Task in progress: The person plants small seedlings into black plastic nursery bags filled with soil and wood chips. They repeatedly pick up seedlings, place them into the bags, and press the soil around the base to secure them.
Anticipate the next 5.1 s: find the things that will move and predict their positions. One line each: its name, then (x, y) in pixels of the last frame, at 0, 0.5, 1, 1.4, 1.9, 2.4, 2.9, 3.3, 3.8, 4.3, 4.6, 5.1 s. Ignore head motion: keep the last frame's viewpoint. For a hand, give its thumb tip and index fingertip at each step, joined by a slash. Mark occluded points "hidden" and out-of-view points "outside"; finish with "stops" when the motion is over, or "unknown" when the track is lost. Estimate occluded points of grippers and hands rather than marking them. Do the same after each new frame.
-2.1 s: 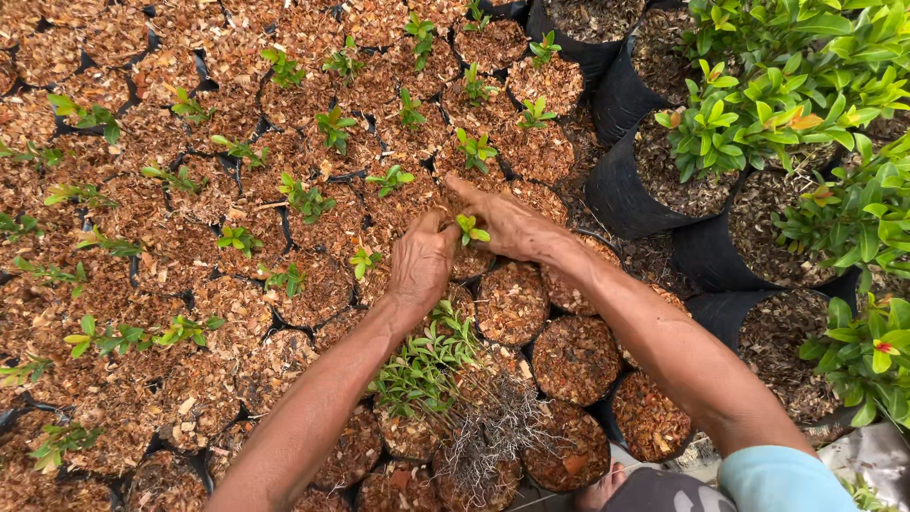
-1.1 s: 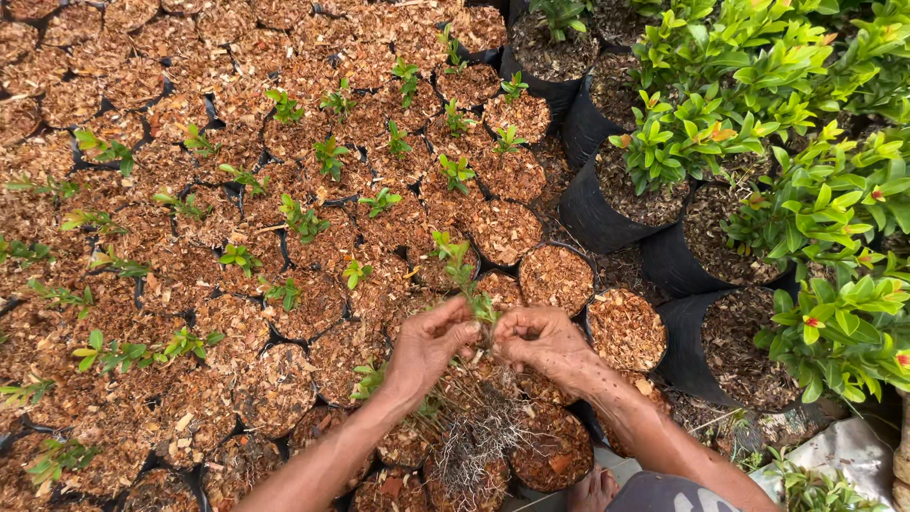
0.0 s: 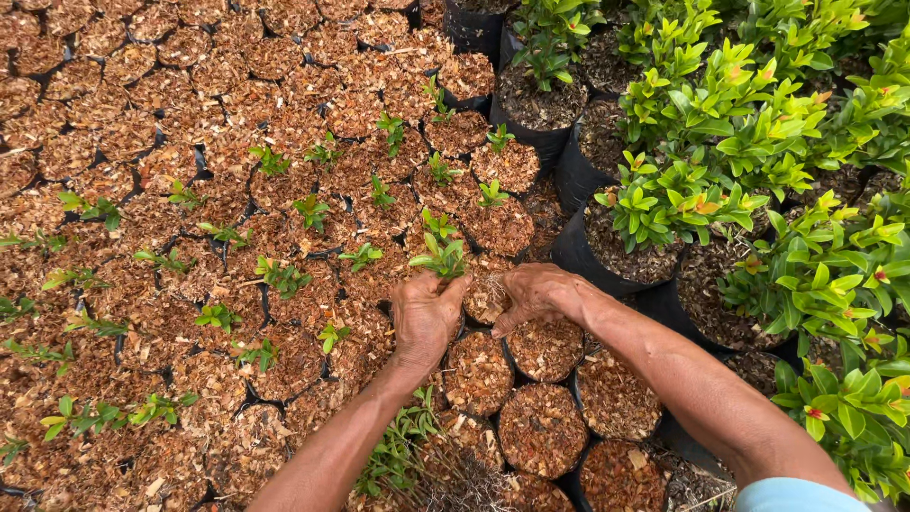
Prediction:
small green seedling: (444, 260) (450, 262) (452, 263) (486, 284) (494, 276) (502, 272) (500, 282) stops
small green seedling: hidden hidden hidden hidden hidden hidden (415, 398) (348, 448) outside outside outside outside
left hand: (463, 279)/(459, 300) (466, 280)/(454, 309) (475, 279)/(459, 313) (484, 304)/(479, 325) (483, 299)/(482, 313) (495, 319)/(492, 292) (414, 511)/(417, 511) outside/(355, 483) outside outside outside outside
right hand: (490, 335)/(527, 316) (501, 339)/(524, 316) (494, 336)/(516, 310) (494, 336)/(508, 285) (513, 272)/(517, 273) (497, 289)/(502, 266) (466, 432)/(447, 412) (386, 481)/(376, 463) outside/(139, 506) outside/(188, 461) (204, 489)/(176, 468) outside/(186, 474)

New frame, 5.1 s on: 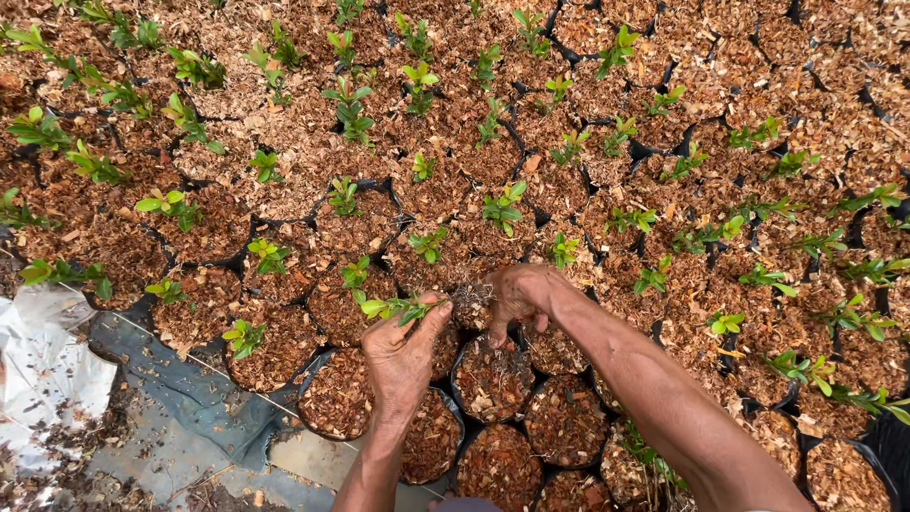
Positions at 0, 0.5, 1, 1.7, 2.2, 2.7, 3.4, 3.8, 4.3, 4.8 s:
small green seedling: (398, 307) (449, 306) (495, 280) (509, 275) (506, 284) stops
small green seedling: hidden hidden hidden hidden hidden (746, 418) (551, 345) (489, 339) (468, 332) (486, 339)
left hand: (447, 308)/(438, 296) (477, 307)/(481, 299) (478, 304)/(487, 298) (485, 297)/(501, 278) (495, 304)/(501, 285) (656, 447)/(656, 417) (539, 364)/(534, 347) (524, 382)/(518, 364) (507, 348)/(497, 339) (522, 351)/(508, 338)
right hand: (490, 342)/(496, 293) (500, 355)/(521, 335) (500, 331)/(520, 315) (523, 303)/(508, 250) (700, 443)/(700, 448) (758, 469)/(755, 469) (584, 399)/(572, 388) (576, 389)/(553, 374) (581, 388)/(572, 318) (570, 390)/(562, 333)

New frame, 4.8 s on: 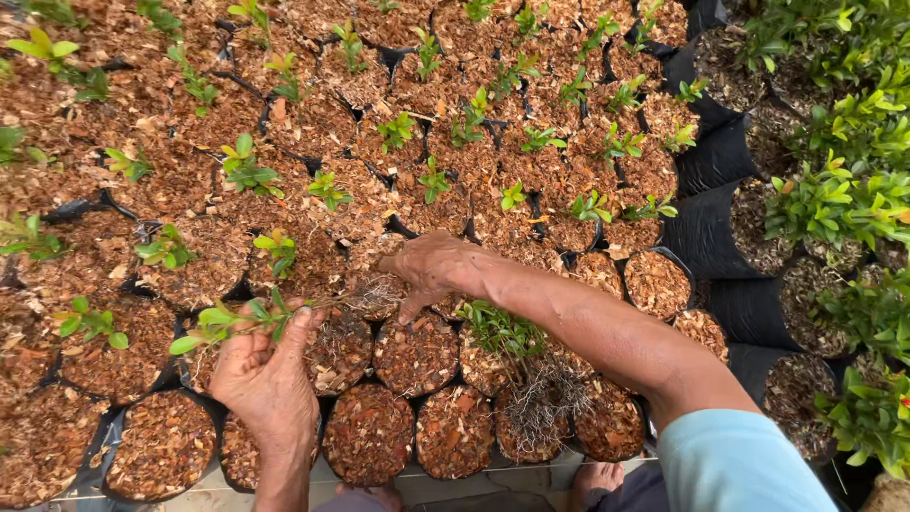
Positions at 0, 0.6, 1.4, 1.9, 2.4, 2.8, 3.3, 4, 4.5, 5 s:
small green seedling: (256, 319) (268, 300) (365, 265) (379, 256) (389, 270) stops
small green seedling: hidden hidden hidden hidden hidden hidden (498, 331) outside outside outside
left hand: (305, 312)/(282, 306) (318, 301)/(303, 308) (366, 283)/(371, 266) (367, 280)/(378, 272) (376, 282)/(386, 262) (414, 335)/(408, 319) (489, 380)/(486, 344) outside (125, 473)/(106, 463) (112, 480)/(75, 478)
right hand: (405, 319)/(387, 268) (407, 320)/(410, 282) (401, 321)/(409, 295) (406, 310)/(406, 260) (393, 261)/(379, 252) (541, 320)/(564, 331) (521, 352)/(526, 359) (241, 407)/(219, 353) (272, 386)/(236, 352) (274, 405)/(264, 354)

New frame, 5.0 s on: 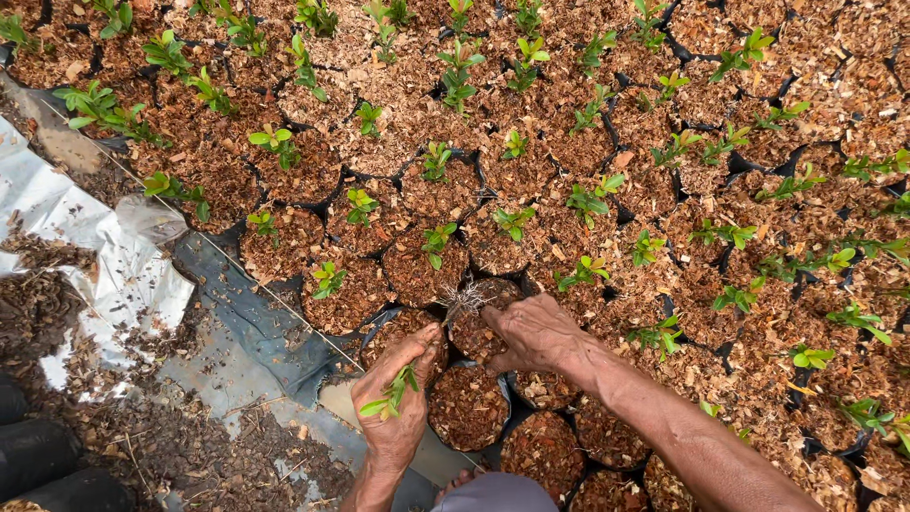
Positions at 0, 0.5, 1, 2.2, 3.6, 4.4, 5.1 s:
small green seedling: (398, 387) (471, 348) (483, 307) (503, 313) stops
small green seedling: hidden hidden hidden (768, 465) (665, 338) (657, 358) (693, 410)
left hand: (430, 360)/(424, 345) (450, 357)/(480, 320) (470, 319)/(482, 310) (695, 507)/(702, 483) (711, 373)/(712, 347) (702, 384)/(710, 374) (708, 402)/(704, 404)
right hand: (491, 375)/(510, 333) (496, 368)/(496, 309) (508, 341)/(511, 292) (784, 510)/(774, 480) (704, 444)/(701, 395) (687, 441)/(686, 399) (707, 452)/(714, 418)

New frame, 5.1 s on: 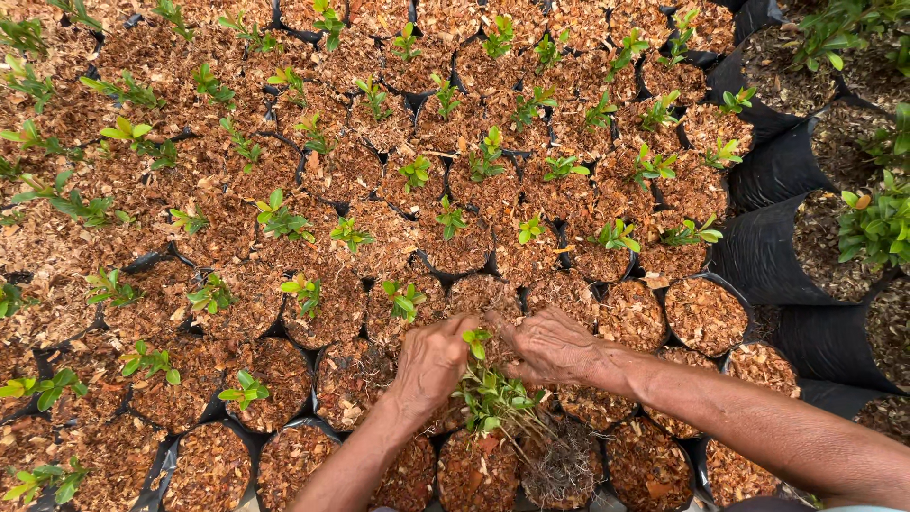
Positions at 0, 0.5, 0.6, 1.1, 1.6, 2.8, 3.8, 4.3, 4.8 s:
small green seedling: (475, 341) (480, 298) (478, 292) (477, 313) (479, 306) stops
small green seedling: hidden hidden hidden hidden (508, 391) (466, 302) (491, 307) (539, 325) (564, 294)
left hand: (466, 334)/(474, 333) (478, 309)/(482, 306) (478, 317)/(476, 300) (471, 320)/(479, 309) (521, 447)/(519, 435) (500, 321)/(497, 305) (525, 322)/(526, 310) (537, 331)/(543, 328) (550, 315)/(558, 325)
right hand: (502, 369)/(505, 330) (494, 356)/(500, 306) (506, 339)/(505, 291) (482, 319)/(482, 319) (555, 403)/(538, 371) (559, 360)/(561, 309) (571, 357)/(575, 333) (577, 370)/(575, 311) (583, 339)/(594, 288)

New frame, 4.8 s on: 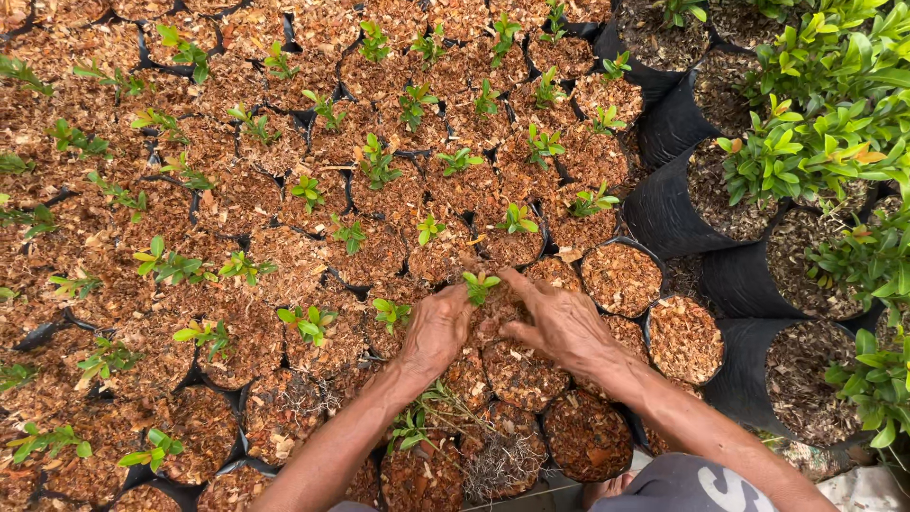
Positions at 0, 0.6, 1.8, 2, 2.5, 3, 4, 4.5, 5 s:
small green seedling: (479, 286) (493, 297) (499, 289) stops
left hand: (465, 310)/(477, 317) (468, 314)/(474, 294) outside/(205, 511) outside outside outside outside outside outside
right hand: (500, 327)/(507, 273) (491, 321)/(480, 260) (406, 412)/(370, 394) (274, 488)/(225, 481) outside outside outside outside outside

